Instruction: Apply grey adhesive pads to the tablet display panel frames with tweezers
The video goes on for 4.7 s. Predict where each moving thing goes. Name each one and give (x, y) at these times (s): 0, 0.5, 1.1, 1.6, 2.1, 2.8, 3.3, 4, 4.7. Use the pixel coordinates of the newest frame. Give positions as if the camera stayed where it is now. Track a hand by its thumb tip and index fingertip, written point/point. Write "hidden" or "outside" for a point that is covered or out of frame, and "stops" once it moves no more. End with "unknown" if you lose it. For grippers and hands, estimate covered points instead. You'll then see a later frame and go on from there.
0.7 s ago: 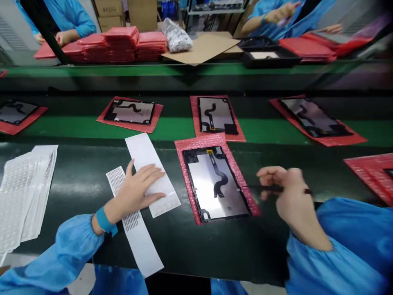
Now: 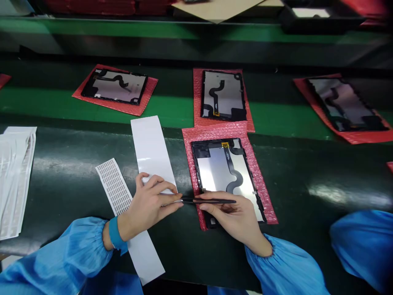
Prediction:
black tweezers: (209, 201) (278, 176) (254, 154) (266, 155) (279, 157) (332, 163) (224, 211) outside outside
wide white sheet with grey pads: (154, 162) (155, 166) (161, 185) (161, 185) (161, 185) (161, 185) (161, 185) (161, 185) (148, 197)
narrow sheet of small grey strips: (130, 220) (130, 220) (130, 220) (130, 220) (130, 220) (130, 220) (85, 259) (79, 264) (51, 233)
left hand: (182, 203)/(182, 200) (208, 225)/(193, 195) (226, 187)/(224, 178) (241, 189)/(237, 180) (253, 190)/(247, 172) (291, 220)/(276, 181) outside outside/(23, 284) outside
right hand: (199, 205)/(198, 198) (258, 176)/(270, 166) (248, 155)/(266, 149) (258, 157)/(275, 151) (271, 158)/(289, 151) (334, 162)/(337, 152) unknown

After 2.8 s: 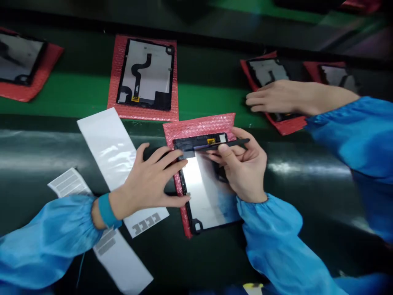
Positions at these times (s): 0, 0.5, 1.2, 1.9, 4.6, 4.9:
black tweezers: (221, 145) (119, 203) outside outside hidden outside
tablet display panel on red bubble wrap: (208, 184) (208, 184) (208, 184) (208, 184) (77, 223) (51, 134)
tablet display panel on red bubble wrap: (147, 75) (147, 75) (147, 75) (147, 75) (147, 75) (99, 88)
wide white sheet with grey pads: (122, 170) (122, 170) (122, 170) (101, 189) outside outside
narrow sheet of small grey strips: (99, 229) outside outside outside stops
left hand: (190, 196)/(187, 164) outside outside unknown

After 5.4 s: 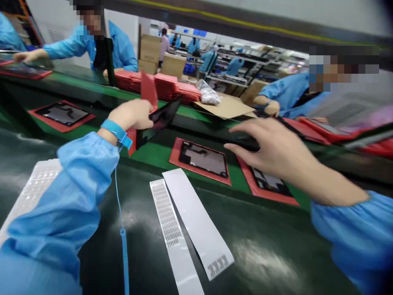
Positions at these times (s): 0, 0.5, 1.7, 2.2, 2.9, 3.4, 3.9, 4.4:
black tweezers: (244, 141) (341, 254) (258, 258) (257, 259) (286, 231) (265, 220) stops
tablet display panel on red bubble wrap: (157, 121) (303, 279) (266, 254) stops
wide white sheet with grey pads: (198, 221) (198, 221) (197, 208) (196, 208) (198, 218) (199, 222) stops
left hand: (155, 128)/(149, 125) (261, 213)/(252, 202) (228, 262)/(227, 258) (227, 262)/(229, 258) outside/(242, 271) (253, 253)/(248, 239) (254, 255)/(248, 238) (254, 252)/(246, 232)
right hand: (223, 146)/(226, 132) (301, 241)/(309, 256) (245, 261)/(242, 253) (247, 262)/(242, 254) (282, 233)/(286, 224) (261, 218)/(277, 221) (259, 217)/(273, 218) (259, 217)/(274, 217)

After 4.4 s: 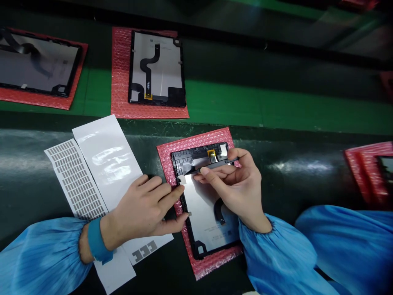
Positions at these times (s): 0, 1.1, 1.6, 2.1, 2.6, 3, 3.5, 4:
black tweezers: (212, 166) (211, 165) (240, 156) (233, 204) (111, 228) (112, 225) (211, 174) (210, 172)
narrow sheet of small grey strips: (89, 213) (89, 213) (89, 213) (89, 213) (102, 219) (104, 218) (99, 213) (99, 213)
left hand: (187, 214)/(183, 189) (190, 218)/(184, 180) (187, 218)/(183, 182) (170, 270)/(184, 212) (99, 239)/(100, 226) (97, 242)/(99, 227) (170, 232)/(172, 217) (185, 215)/(186, 197)
right hand: (201, 169)/(226, 161) (202, 170)/(227, 161) (231, 159)/(240, 152) (231, 212)/(232, 198) (99, 243)/(107, 221) (101, 239)/(110, 221) (204, 181)/(208, 168) (202, 177)/(207, 171)

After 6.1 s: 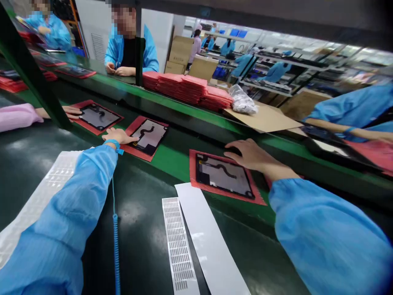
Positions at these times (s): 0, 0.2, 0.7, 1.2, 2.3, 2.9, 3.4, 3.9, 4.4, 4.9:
black tweezers: hidden hidden (364, 227) hidden outside outside outside outside outside outside
tablet display panel on red bubble wrap: (146, 136) (150, 136) (190, 183) outside outside stops
wide white sheet with grey pads: (210, 242) (210, 242) (210, 242) (210, 242) (216, 237) (213, 236) (211, 236) (212, 236) (221, 243) (218, 242)
left hand: (141, 139)/(123, 133) (145, 137)/(135, 138) unknown

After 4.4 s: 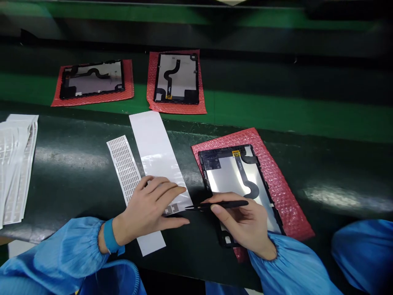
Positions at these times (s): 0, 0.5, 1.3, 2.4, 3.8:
black tweezers: (218, 205) (209, 207) (207, 211) (207, 210) (237, 160)
wide white sheet with grey pads: (160, 161) (160, 162) (164, 163) (164, 163) (159, 170)
left hand: (188, 220)/(182, 190) (174, 213)/(173, 204) (175, 215)/(177, 207) (176, 217)/(178, 208) (211, 192)/(213, 186)
right hand: (209, 203)/(207, 202) (201, 208)/(198, 204) (199, 212)/(196, 206) (200, 212)/(197, 206) (232, 159)/(240, 142)

